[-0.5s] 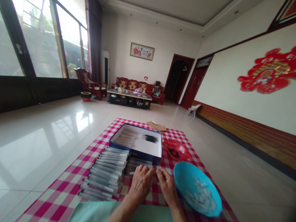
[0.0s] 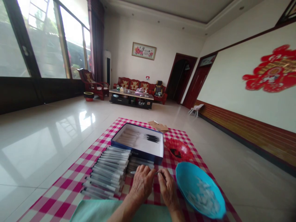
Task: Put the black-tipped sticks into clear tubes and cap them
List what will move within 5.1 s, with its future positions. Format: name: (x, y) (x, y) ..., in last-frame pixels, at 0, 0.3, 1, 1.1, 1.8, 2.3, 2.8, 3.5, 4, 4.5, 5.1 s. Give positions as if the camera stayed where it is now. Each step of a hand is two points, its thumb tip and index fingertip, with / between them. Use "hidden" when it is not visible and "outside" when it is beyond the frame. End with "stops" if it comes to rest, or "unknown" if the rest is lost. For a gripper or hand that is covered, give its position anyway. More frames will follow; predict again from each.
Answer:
clear pen tube: (144, 173) (144, 174) (144, 174) (144, 174) (144, 174) (144, 164) (147, 165) (153, 172) stops
clear pen cap: hidden hidden hidden hidden hidden hidden hidden (174, 168) (166, 168) (164, 167) (161, 170)
left hand: (153, 175)/(156, 174) (153, 176)/(156, 176) (153, 176)/(155, 176) (153, 177)/(156, 177) (153, 176)/(156, 177) (149, 170)/(150, 165) (150, 168)/(152, 163) (154, 175)/(157, 173) (154, 175)/(158, 176) (157, 176)/(159, 179) (149, 180)/(154, 177)
right hand: (160, 173)/(157, 175) (162, 172)/(158, 178) (160, 172)/(157, 178) (159, 172)/(157, 179) (158, 172)/(156, 179) (156, 171)/(152, 180) (172, 179)/(168, 181) (179, 171)/(177, 169) (168, 166)/(165, 163) (165, 166)/(162, 160) (163, 167)/(161, 165)

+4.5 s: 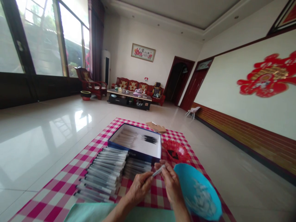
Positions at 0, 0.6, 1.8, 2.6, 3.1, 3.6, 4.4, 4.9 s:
left hand: (154, 177)/(157, 181) (146, 181)/(152, 178) (140, 160)/(141, 163) (131, 137)/(130, 134) unknown
right hand: (163, 167)/(160, 161) (160, 168)/(159, 166) (163, 170)/(158, 168) unknown

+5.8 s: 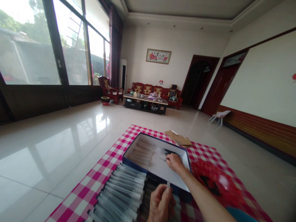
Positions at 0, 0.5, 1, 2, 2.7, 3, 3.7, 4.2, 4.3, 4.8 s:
clear pen tube: (168, 189) (172, 194) (191, 217) (195, 221) (185, 215) (186, 215) outside outside stops
thin black-tipped ink refill: hidden (177, 153) (220, 207) (223, 215) hidden hidden hidden hidden hidden hidden
left hand: (170, 187)/(173, 195) (175, 192)/(176, 184) (197, 221)/(200, 217) outside (192, 219)/(195, 207) (192, 220)/(195, 209) outside/(201, 221) outside stops
right hand: (168, 160)/(166, 162) (177, 154)/(175, 150) (225, 207)/(239, 194) (223, 218)/(237, 205) outside/(218, 220) outside outside outside outside outside

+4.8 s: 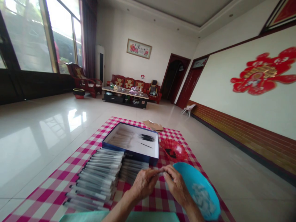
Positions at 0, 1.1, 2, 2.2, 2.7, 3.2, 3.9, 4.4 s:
clear pen tube: (155, 173) (145, 168) (147, 168) (147, 167) (148, 168) (148, 167) (148, 164) (148, 164)
left hand: (156, 177)/(163, 169) (150, 164)/(151, 172) (152, 166)/(153, 172) (151, 165)/(153, 171) (152, 166)/(153, 172) (151, 166)/(152, 173) (150, 166)/(153, 162) (150, 166)/(154, 161)
right hand: (165, 172)/(160, 172) (163, 167)/(161, 166) (171, 148)/(171, 147) (170, 148)/(170, 148) (168, 152)/(168, 150) (169, 149)/(167, 150) (158, 160)/(155, 157) (155, 162)/(152, 161)

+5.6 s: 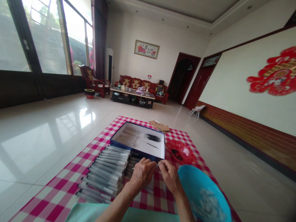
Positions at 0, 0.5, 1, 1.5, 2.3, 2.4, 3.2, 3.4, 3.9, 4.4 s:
clear pen tube: (149, 165) (149, 166) (148, 166) (149, 166) (149, 166) (149, 166) (151, 162) (146, 155) (151, 159) (156, 166)
left hand: (155, 166)/(157, 168) (155, 166)/(156, 169) (155, 167)/(155, 171) (155, 167)/(155, 171) (155, 167)/(154, 172) (155, 167)/(154, 172) (155, 163)/(157, 167) (151, 156)/(152, 155) (152, 160)/(153, 158) (156, 167)/(160, 168)
right hand: (159, 162)/(158, 167) (159, 164)/(158, 166) (160, 163)/(159, 168) (161, 161)/(160, 171) (159, 164)/(160, 171) (160, 163)/(160, 171) (167, 159)/(164, 166) (159, 162)/(156, 171) (165, 185)/(163, 183) (173, 156)/(172, 155)

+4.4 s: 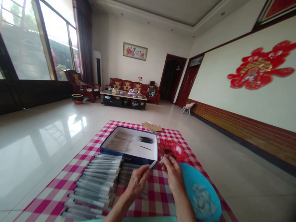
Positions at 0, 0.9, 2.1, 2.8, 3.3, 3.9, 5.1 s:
clear pen cap: (162, 160) (157, 163) (152, 165) (154, 164) hidden hidden hidden
left hand: (149, 170)/(152, 170) (154, 171)/(157, 176) (145, 171)/(149, 174) (149, 170)/(150, 171) (138, 166)/(138, 170) (135, 170)/(136, 172) (125, 146)/(126, 144)
right hand: (164, 157)/(164, 156) (160, 159)/(157, 156) (155, 160)/(155, 157) (157, 157)/(157, 156) (150, 189)/(149, 186) (150, 193)/(147, 173) unknown

